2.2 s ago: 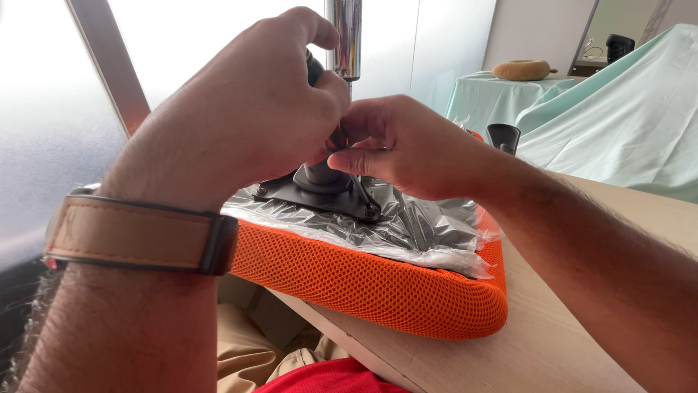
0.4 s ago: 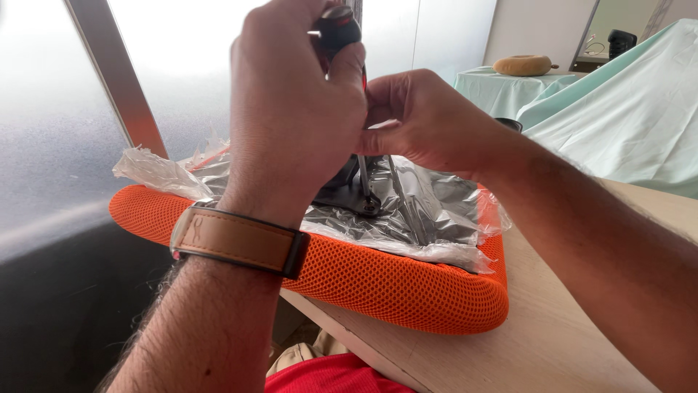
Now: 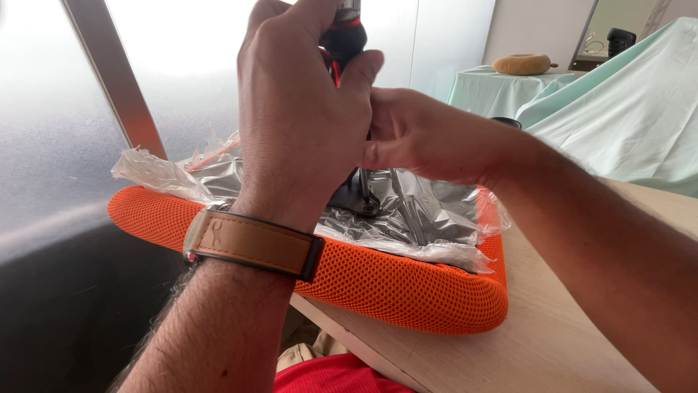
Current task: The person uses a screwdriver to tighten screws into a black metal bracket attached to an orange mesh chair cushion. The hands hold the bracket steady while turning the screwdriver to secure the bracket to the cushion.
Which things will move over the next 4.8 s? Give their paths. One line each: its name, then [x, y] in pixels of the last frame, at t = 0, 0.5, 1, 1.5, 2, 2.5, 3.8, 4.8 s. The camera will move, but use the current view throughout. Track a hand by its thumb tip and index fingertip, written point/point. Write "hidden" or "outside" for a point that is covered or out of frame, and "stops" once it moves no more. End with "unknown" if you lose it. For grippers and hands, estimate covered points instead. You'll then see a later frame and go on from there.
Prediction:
red and black screwdriver: [342, 71] [339, 72] [334, 74] [355, 79] [337, 60] [329, 71] [337, 69] [337, 63]
left hand: [371, 56]/[348, 25] [369, 59]/[344, 23] [359, 61]/[330, 26] [381, 61]/outside [362, 57]/[341, 25] [360, 59]/[325, 18] [373, 52]/[335, 18] [371, 59]/[342, 39]
right hand: [347, 158]/[323, 129] [353, 160]/[334, 131] [350, 149]/[365, 122] [349, 136]/[356, 114] [351, 145]/[328, 116] [341, 153]/[320, 128] [350, 151]/[327, 128] [350, 150]/[334, 128]

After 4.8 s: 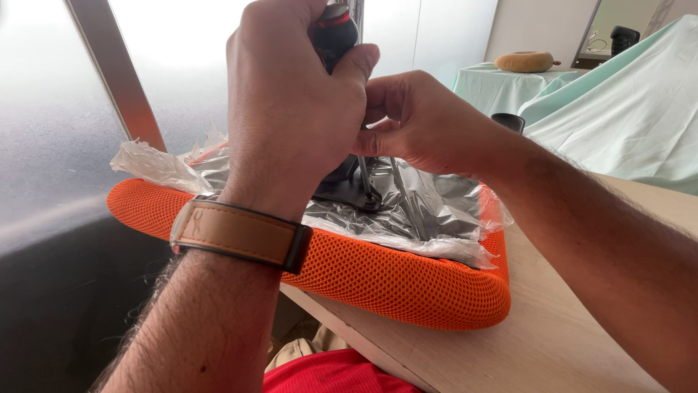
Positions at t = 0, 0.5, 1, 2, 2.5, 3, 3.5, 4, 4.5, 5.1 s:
red and black screwdriver: [336, 60] [343, 65] [312, 59] [361, 106] [345, 105] [348, 107] [341, 105] [336, 71] [349, 107] [346, 106]
left hand: [370, 55]/[341, 35] [386, 41]/[355, 20] [350, 47]/[316, 34] [379, 44]/[372, 29] [362, 31]/[310, 12] [359, 41]/[325, 1] [345, 40]/[335, 16] [379, 46]/outside [358, 44]/[328, 2] [352, 49]/outside
right hand: [349, 148]/[333, 126] [362, 141]/[342, 131] [339, 147]/[339, 133] [348, 147]/[350, 128] [345, 139]/[327, 117] [334, 140]/[335, 115] [338, 143]/[340, 122] [347, 139]/[325, 125] [342, 148]/[331, 133] [339, 148]/[351, 124]

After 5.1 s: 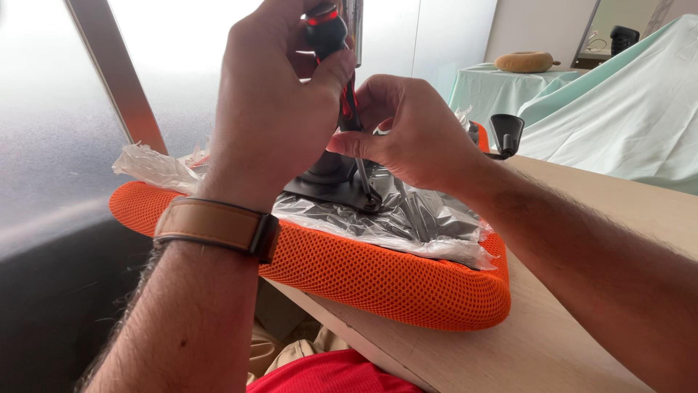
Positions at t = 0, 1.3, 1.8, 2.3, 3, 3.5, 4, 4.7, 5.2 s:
red and black screwdriver: [347, 107] [361, 106] [365, 107] [355, 60] [351, 79] [344, 74] [356, 57] [337, 71] [346, 69]
left hand: [354, 51]/[345, 2] [360, 71]/[349, 23] [374, 64]/[346, 35] [374, 59]/[362, 23] [392, 58]/[358, 10] [377, 56]/[347, 20] [365, 63]/[355, 12] [364, 58]/[339, 6] [384, 60]/[344, 16]
right hand: [340, 149]/[352, 125] [355, 144]/[354, 126] [361, 139]/[343, 117] [363, 137]/[343, 115] [356, 152]/[338, 134] [355, 148]/[347, 129] [351, 147]/[356, 119] [353, 149]/[354, 124] [355, 148]/[351, 122]

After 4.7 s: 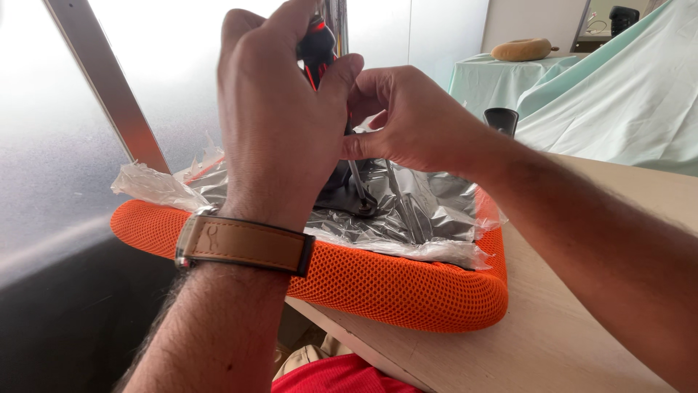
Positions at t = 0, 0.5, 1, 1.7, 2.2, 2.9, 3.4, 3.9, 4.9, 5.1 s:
red and black screwdriver: [320, 74] [329, 72] [327, 69] [328, 74] [322, 68] [344, 72] [340, 62] [329, 57] [334, 61] [334, 63]
left hand: [344, 61]/[316, 10] [365, 61]/[322, 20] [346, 62]/[329, 19] [363, 58]/[319, 18] [344, 56]/[330, 24] [376, 64]/[333, 30] [370, 60]/[335, 17] [345, 55]/[331, 16] [355, 70]/[338, 36] [344, 60]/outside
right hand: [342, 151]/[342, 125] [343, 150]/[338, 124] [346, 149]/[342, 119] [342, 150]/[323, 135] [338, 153]/[324, 127] [347, 145]/[326, 140] [334, 148]/[322, 124] [341, 152]/[342, 116] [343, 150]/[333, 126] [337, 150]/[332, 111]

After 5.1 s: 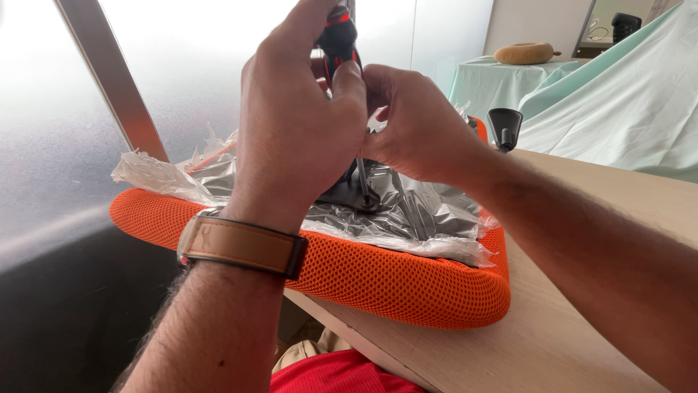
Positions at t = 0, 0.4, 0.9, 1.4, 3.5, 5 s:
red and black screwdriver: [341, 60] [343, 57] [349, 63] [345, 66] [347, 104] [346, 107]
left hand: [352, 57]/outside [369, 64]/[353, 13] [375, 69]/[356, 10] [377, 67]/[348, 8] outside [359, 58]/[340, 47]
right hand: [342, 147]/[338, 109] [349, 145]/[338, 121] [353, 146]/[337, 129] [341, 152]/[326, 140] [340, 138]/[335, 128] [405, 157]/[408, 131]

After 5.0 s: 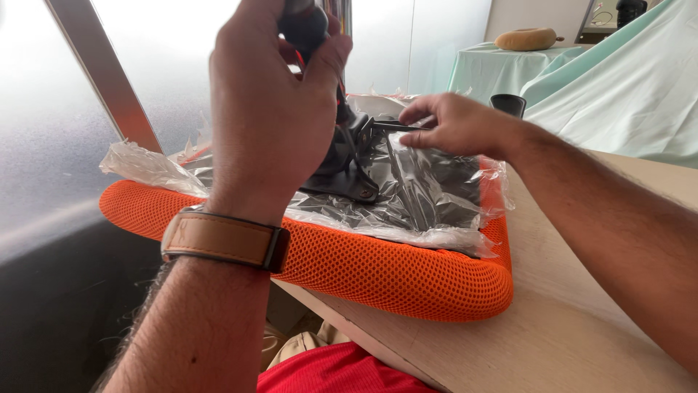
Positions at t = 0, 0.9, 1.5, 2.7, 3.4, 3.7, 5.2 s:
red and black screwdriver: [336, 93] [167, 24] [293, 30] [233, 88] [215, 59] [220, 100] [330, 152]
orange mesh chair seat with bracket: [347, 209] [347, 209] [337, 198] [364, 173] [363, 173] [368, 190] [374, 190]
left hand: [348, 40]/[328, 28] [195, 11]/outside [331, 30]/[298, 11] [207, 14]/[204, 4] [244, 44]/[216, 5] [209, 18]/[208, 10] [236, 121]/[228, 125]
right hand: [401, 146]/[404, 120] [363, 122]/[370, 91] [263, 249]/[298, 191] [388, 122]/[392, 77] [335, 87]/[348, 75] [351, 93]/[358, 80] [346, 170]/[352, 146]

